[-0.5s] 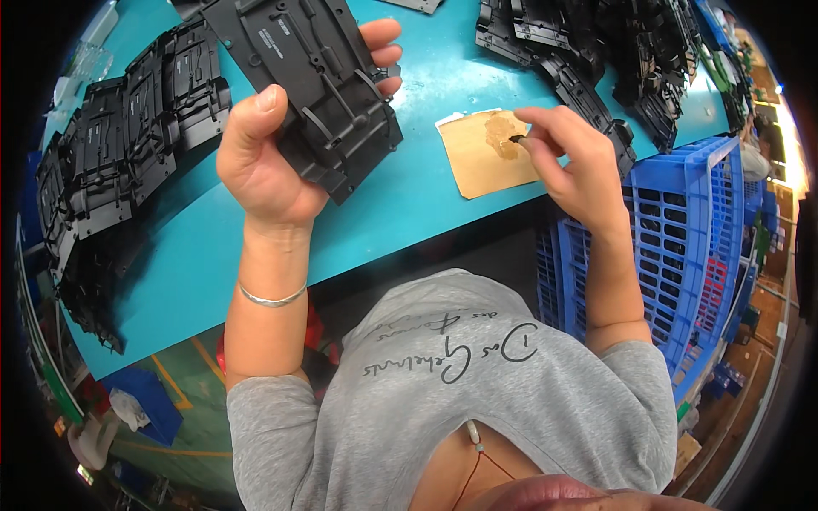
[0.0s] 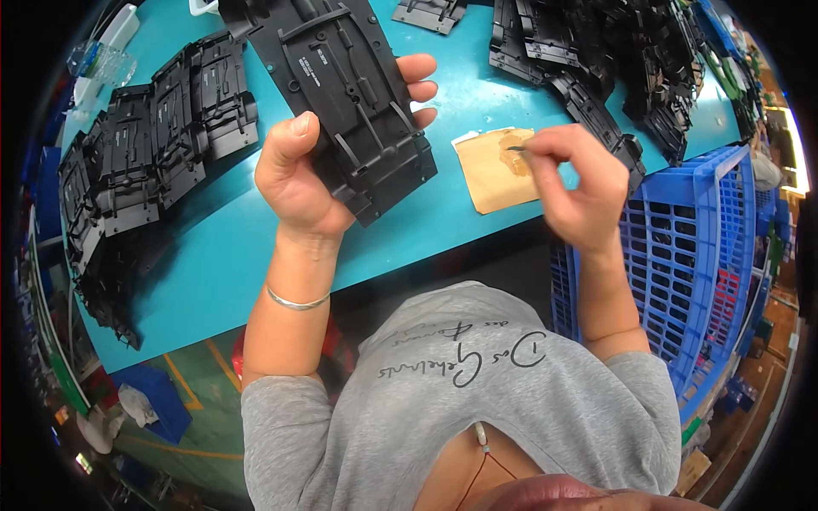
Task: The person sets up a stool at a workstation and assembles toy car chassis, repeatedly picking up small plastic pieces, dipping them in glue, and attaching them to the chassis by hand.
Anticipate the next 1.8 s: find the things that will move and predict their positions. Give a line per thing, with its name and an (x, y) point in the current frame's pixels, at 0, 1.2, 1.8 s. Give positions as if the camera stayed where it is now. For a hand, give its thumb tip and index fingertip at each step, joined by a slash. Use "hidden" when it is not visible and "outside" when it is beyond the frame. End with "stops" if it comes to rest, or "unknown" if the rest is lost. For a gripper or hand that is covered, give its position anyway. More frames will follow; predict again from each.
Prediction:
black plastic toy car chassis: (335, 82) (353, 83) (352, 80)
small black plastic piece: (516, 148) (436, 160) (440, 162)
left hand: (297, 111)/(392, 49) (339, 132)/(418, 66) (332, 125)/(414, 61)
right hand: (537, 150)/(532, 144) (453, 168)/(452, 163) (456, 164)/(456, 155)

